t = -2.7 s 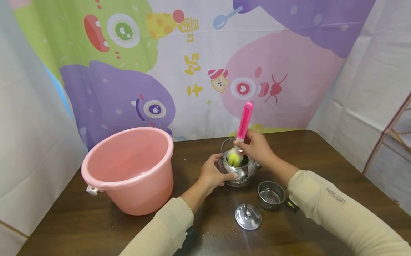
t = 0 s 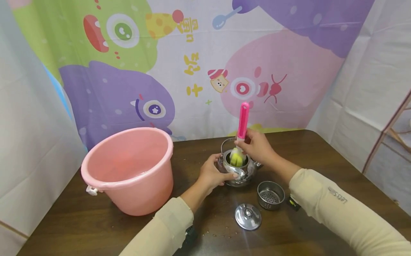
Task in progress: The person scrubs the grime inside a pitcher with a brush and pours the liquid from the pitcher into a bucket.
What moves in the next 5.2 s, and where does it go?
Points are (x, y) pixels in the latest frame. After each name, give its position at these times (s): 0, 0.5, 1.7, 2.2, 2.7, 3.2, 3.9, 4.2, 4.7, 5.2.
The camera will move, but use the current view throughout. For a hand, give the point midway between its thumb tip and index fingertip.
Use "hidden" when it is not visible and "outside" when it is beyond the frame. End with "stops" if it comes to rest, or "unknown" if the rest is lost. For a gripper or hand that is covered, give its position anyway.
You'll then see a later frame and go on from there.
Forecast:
sponge brush with pink handle: (241, 136) (240, 135) (240, 137) (238, 136) (240, 135) (242, 136) (238, 135) (242, 135) (239, 136) (247, 126)
right hand: (233, 140) (232, 142) (233, 143) (230, 142) (232, 140) (234, 142) (229, 139) (233, 140) (231, 142) (237, 131)

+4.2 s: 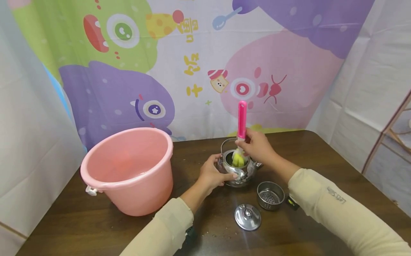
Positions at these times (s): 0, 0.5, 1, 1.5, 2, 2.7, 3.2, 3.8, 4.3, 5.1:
sponge brush with pink handle: (241, 136) (239, 136) (247, 126) (252, 121) (260, 121) (282, 150) (322, 144) (305, 145) (295, 180) (295, 189)
right hand: (233, 140) (230, 142) (237, 131) (241, 125) (248, 126) (265, 151) (298, 138) (289, 141) (283, 174) (274, 169)

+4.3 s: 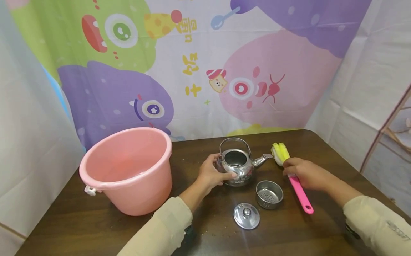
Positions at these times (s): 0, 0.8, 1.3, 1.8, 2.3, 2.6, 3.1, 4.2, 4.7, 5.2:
sponge brush with pink handle: (293, 178) (282, 154) stops
stainless steel teapot: (238, 169) (238, 169) (237, 169) (236, 168) (233, 159) (229, 153) (209, 135) (162, 115) (156, 113) (153, 115)
left hand: (226, 163) (226, 163) (219, 151) (219, 153) (216, 144) (210, 138) (187, 121) (139, 108) (135, 112) (131, 117)
right hand: (281, 173) (273, 168) (255, 160) (247, 154) (247, 144) (252, 135) (239, 117) (191, 101) (183, 103) (179, 105)

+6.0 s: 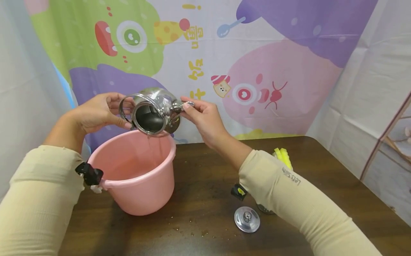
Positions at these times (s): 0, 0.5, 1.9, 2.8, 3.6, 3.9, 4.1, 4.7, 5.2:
stainless steel teapot: (157, 112) (156, 110) (154, 108) (153, 107) (151, 104) (150, 104) (148, 102) stops
left hand: (134, 116) (133, 116) (132, 115) (131, 114) (130, 113) (129, 114) (128, 113) stops
right hand: (182, 105) (182, 102) (178, 104) (177, 102) (175, 102) stops

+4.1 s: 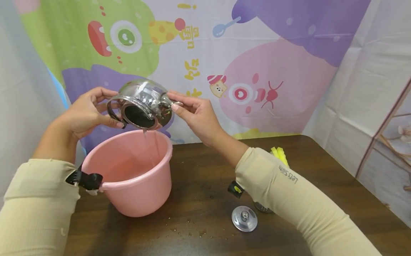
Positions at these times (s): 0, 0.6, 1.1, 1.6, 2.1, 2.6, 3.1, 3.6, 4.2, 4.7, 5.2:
right hand: (171, 103) (170, 103) (170, 103) (170, 101) (170, 105) (170, 108) (169, 110) (169, 114) (167, 120) (167, 124) (169, 125)

